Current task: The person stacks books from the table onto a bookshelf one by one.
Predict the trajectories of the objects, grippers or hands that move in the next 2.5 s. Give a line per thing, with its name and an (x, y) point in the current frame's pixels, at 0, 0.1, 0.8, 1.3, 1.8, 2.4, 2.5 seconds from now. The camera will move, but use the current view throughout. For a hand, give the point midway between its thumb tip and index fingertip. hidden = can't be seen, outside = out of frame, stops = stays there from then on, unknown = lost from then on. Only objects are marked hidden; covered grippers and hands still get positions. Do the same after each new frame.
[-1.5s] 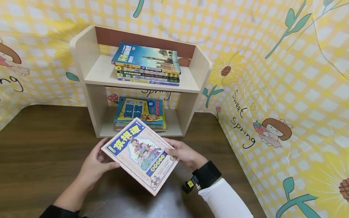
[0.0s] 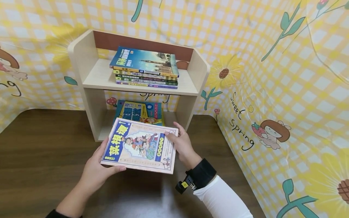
pale pink book with blue and yellow title: (141, 146) (140, 142) (138, 120) (142, 96) (145, 80) (144, 70) (144, 69)
left hand: (112, 150) (111, 147) (108, 128) (113, 102) (119, 82) (122, 69) (122, 68)
right hand: (165, 127) (166, 126) (164, 127) (169, 107) (170, 87) (164, 76) (163, 75)

